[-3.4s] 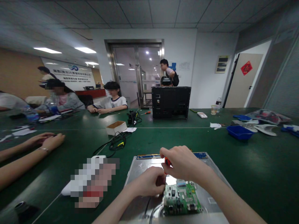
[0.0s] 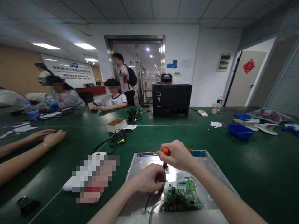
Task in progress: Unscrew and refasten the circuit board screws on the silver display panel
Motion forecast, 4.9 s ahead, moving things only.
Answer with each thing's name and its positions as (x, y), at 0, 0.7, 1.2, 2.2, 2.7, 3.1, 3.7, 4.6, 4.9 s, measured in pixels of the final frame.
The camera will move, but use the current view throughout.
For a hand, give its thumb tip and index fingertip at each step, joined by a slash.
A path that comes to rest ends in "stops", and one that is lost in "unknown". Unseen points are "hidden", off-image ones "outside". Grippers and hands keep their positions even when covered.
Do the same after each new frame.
right hand: (157, 153)/(167, 161) (155, 156)/(162, 153) (160, 162)/(164, 157) (161, 161)/(163, 158) (161, 161)/(163, 158) (164, 164)/(164, 160) (161, 163)/(162, 156) (165, 164)/(161, 158) (164, 163)/(161, 157)

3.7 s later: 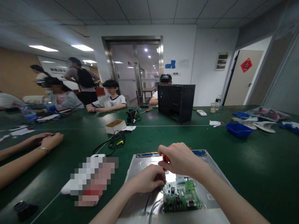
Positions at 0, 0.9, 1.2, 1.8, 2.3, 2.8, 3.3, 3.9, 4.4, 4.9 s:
orange and black screwdriver: (165, 165) (165, 165) (165, 165) (165, 166) (167, 164) (170, 155) (180, 145) (183, 158) (182, 159) (181, 153)
left hand: (161, 186)/(164, 186) (162, 186)/(164, 186) (161, 186)/(164, 185) (161, 185)/(164, 185) (161, 186)/(164, 186) (157, 173)/(159, 172) (158, 169)/(159, 169) (157, 167)/(158, 168) (154, 166)/(155, 167) (158, 161)/(159, 163)
right hand: (160, 163)/(161, 156) (164, 164)/(160, 158) (163, 164)/(160, 157) (162, 163)/(161, 157) (164, 161)/(163, 156) (169, 154)/(168, 148) (182, 146)/(180, 140) (184, 158)/(183, 160) (182, 158)/(181, 160) (181, 152)/(181, 157)

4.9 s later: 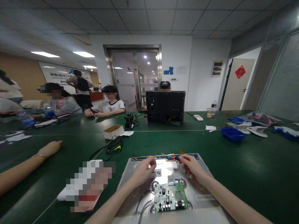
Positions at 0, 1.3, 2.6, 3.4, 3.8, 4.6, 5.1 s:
orange and black screwdriver: (177, 158) (182, 157) (188, 156) (196, 155) (183, 163) stops
left hand: (154, 167)/(155, 169) (183, 182)/(181, 184) (180, 185)/(182, 187) (180, 186)/(183, 187) (179, 186)/(181, 187) (178, 185)/(179, 187) (179, 185)/(181, 186)
right hand: (176, 158)/(177, 163) (183, 158)/(185, 159) (189, 150)/(193, 154) (199, 144)/(199, 140) (180, 156)/(179, 149) (185, 158)/(182, 151) (184, 161)/(180, 148)

